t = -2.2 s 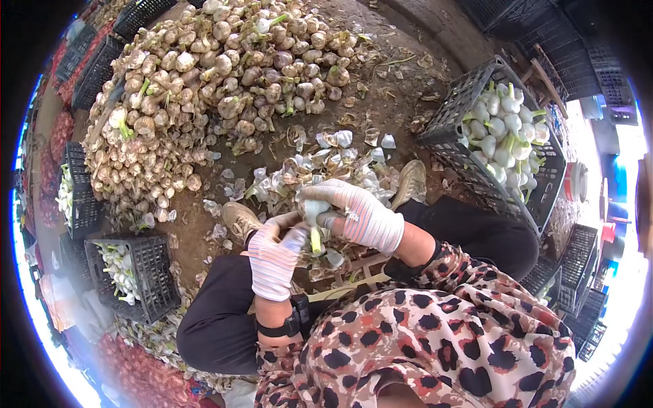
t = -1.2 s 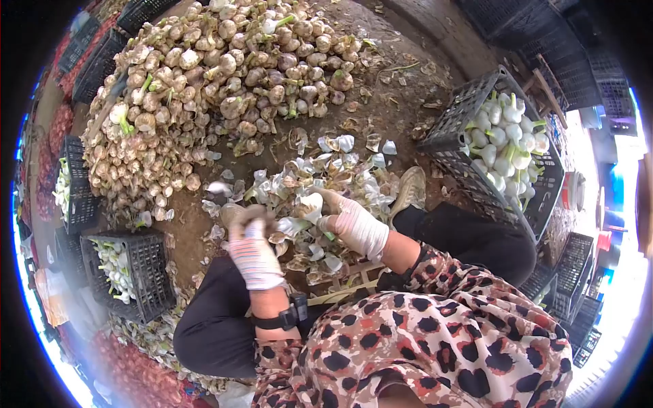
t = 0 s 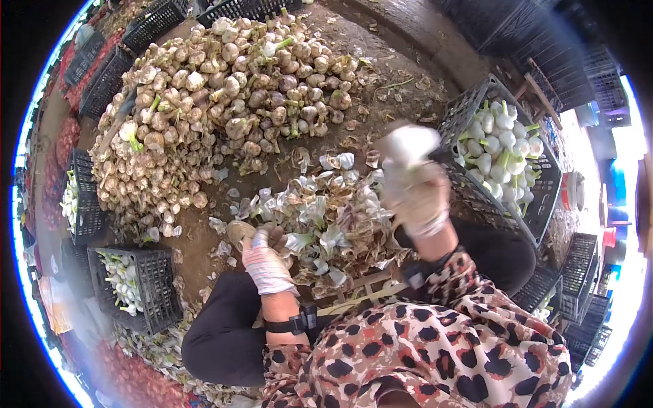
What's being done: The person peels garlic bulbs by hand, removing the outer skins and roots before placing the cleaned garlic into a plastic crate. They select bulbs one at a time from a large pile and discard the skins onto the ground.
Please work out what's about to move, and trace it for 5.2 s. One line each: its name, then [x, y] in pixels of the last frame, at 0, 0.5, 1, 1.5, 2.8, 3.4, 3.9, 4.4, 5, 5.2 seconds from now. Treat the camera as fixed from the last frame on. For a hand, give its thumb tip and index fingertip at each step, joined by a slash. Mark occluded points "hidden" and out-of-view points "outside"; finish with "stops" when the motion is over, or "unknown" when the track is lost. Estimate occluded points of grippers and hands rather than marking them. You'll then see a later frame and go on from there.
garlic bulb: hidden hidden [296, 164] [307, 218] [301, 219] [310, 229] [310, 225] [325, 218] [321, 229] [316, 223]
left hand: [259, 227]/[265, 228] [297, 227]/[298, 218] [295, 203]/[271, 190] [311, 235]/[296, 206] [322, 232]/[286, 199] [320, 237]/[301, 209] [319, 233]/[302, 208] [324, 235]/[306, 207] [304, 234]/[304, 229] [286, 227]/[292, 227]
right hand: [419, 171]/[393, 138] [319, 114]/[306, 104] [298, 161]/[294, 158] [311, 216]/[301, 208] [323, 221]/[314, 197] [324, 222]/[310, 212] [328, 215]/[328, 208] [337, 223]/[317, 202] [331, 241]/[316, 210] [328, 233]/[314, 208]

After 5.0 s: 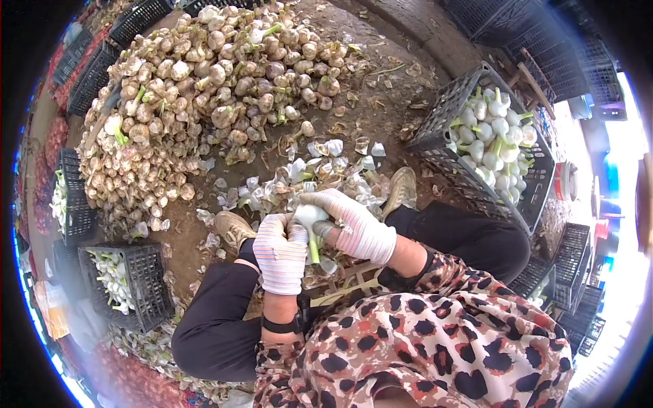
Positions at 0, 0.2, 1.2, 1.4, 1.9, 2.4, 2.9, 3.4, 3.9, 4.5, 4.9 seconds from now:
garlic bulb: [309, 216] [303, 211] [534, 153] hidden hidden hidden hidden hidden hidden hidden hidden
garlic bulb: [307, 129] [307, 129] [307, 129] [306, 128] [283, 197] [298, 219] [298, 220] [293, 221] [304, 226] [315, 210] [311, 219]
left hand: [292, 222]/[292, 217] [273, 215]/[279, 215] [286, 205]/[289, 202] [286, 209]/[289, 205] [291, 200]/[268, 177] [307, 232]/[289, 200] [312, 236]/[290, 199] [292, 225]/[294, 196] [315, 241]/[295, 195] [308, 230]/[300, 212] [299, 226]/[299, 224]
right hand: [320, 229]/[303, 198] [317, 221]/[301, 195] [370, 106]/[363, 97] [312, 131]/[305, 117] [288, 187]/[284, 180] [306, 230]/[294, 218] [320, 224]/[305, 212] [312, 218]/[303, 209] [323, 208]/[315, 201] [325, 222]/[312, 193] [320, 228]/[303, 202]

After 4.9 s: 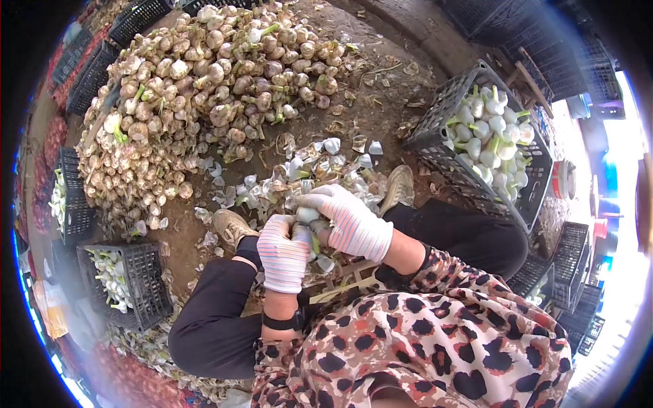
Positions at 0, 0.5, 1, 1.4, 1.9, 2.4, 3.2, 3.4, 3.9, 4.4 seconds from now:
garlic bulb: [308, 215] [302, 209] [306, 204] [299, 210] [304, 230] [291, 214] [296, 214] [290, 218] [90, 257] hidden
left hand: [296, 222]/[296, 220] [275, 215]/[281, 213] [294, 209]/[294, 202] [285, 212]/[289, 209] [268, 207]/[284, 213] [306, 223]/[290, 191] [299, 224]/[295, 198] [296, 226]/[289, 200] [116, 271]/[116, 251] [277, 193]/[252, 175]
right hand: [317, 223]/[299, 197] [312, 223]/[299, 204] [326, 208]/[301, 213] [326, 211]/[297, 220] [325, 230]/[302, 240] [310, 226]/[298, 182] [310, 223]/[287, 198] [314, 206]/[295, 187] [294, 117]/[287, 105] [276, 169]/[266, 165]

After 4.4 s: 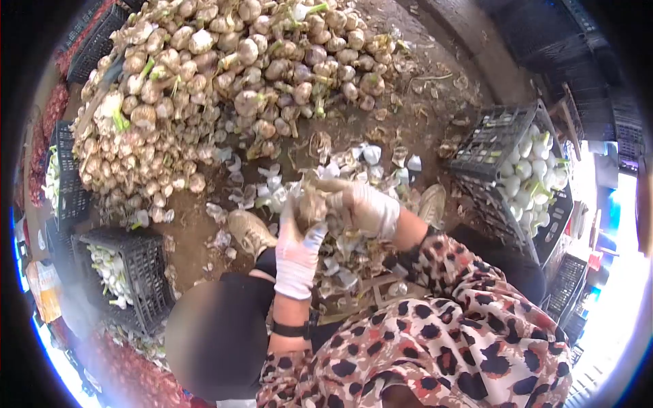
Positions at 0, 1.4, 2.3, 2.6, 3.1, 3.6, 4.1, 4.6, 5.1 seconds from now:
garlic bulb: [310, 207] [377, 311] [396, 324] [399, 309] [385, 304] [369, 286] [353, 279] [86, 288] hidden
left hand: [325, 224]/[292, 193] [354, 285]/[334, 258] [383, 318]/[349, 254] [365, 277]/[350, 249] [338, 276]/[336, 266] [311, 255]/[319, 249] [341, 252]/[322, 221] [137, 298]/[135, 276] [299, 241]/[274, 208]
right hand: [327, 195]/[309, 182] [374, 283]/[357, 279] [365, 226]/[367, 211] [379, 285]/[358, 243] [371, 279]/[354, 254] [358, 278]/[336, 253] [354, 274]/[326, 252] [306, 148]/[302, 139] [311, 230]/[288, 214]

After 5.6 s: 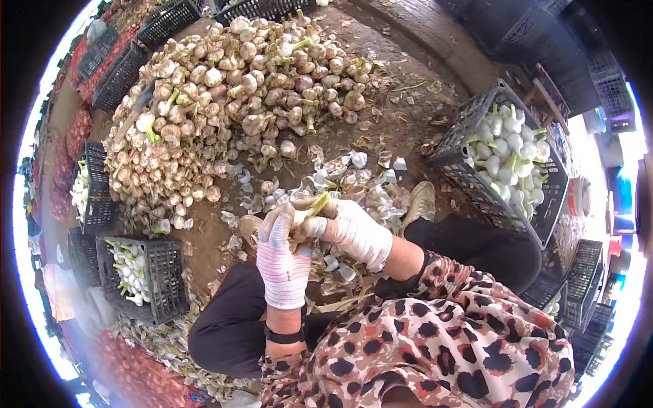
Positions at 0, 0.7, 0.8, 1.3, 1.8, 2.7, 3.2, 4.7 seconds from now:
garlic bulb: [300, 225] [296, 221] [300, 223] [312, 229] [322, 224] [310, 218] [136, 259] hidden
garlic bulb: [267, 188] [267, 188] [267, 188] [267, 188] [267, 188] [267, 188] [259, 184] [294, 235]
left hand: [302, 235]/[289, 205] [300, 226]/[294, 209] [312, 227]/[289, 206] [320, 246]/[299, 210] [309, 237]/[306, 225] [220, 229]/[240, 233] [129, 273]/[147, 243] [318, 245]/[282, 216]
right hand: [305, 224]/[292, 215] [320, 223]/[310, 214] [322, 223]/[312, 211] [333, 224]/[322, 199] [329, 237]/[311, 210] [321, 233]/[302, 222] [268, 195]/[259, 176] [307, 233]/[293, 233]

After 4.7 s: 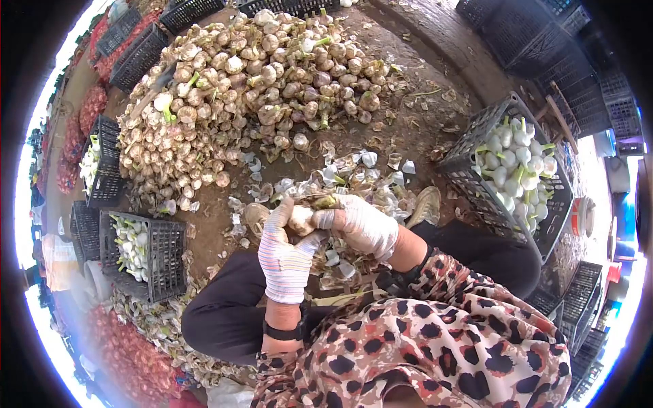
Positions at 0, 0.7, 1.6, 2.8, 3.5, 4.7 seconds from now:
garlic bulb: [301, 219] [294, 221] [302, 219] [305, 223] [319, 217] [317, 218]
left hand: [322, 233]/[290, 201] [309, 226]/[288, 205] [303, 219]/[295, 202] [314, 240]/[299, 203] [309, 228]/[309, 223] [302, 217]/[304, 215]
right hand: [313, 218]/[299, 217] [322, 214]/[310, 211] [320, 215]/[321, 208] [337, 203]/[338, 184] [331, 224]/[312, 204] [323, 223]/[309, 215]

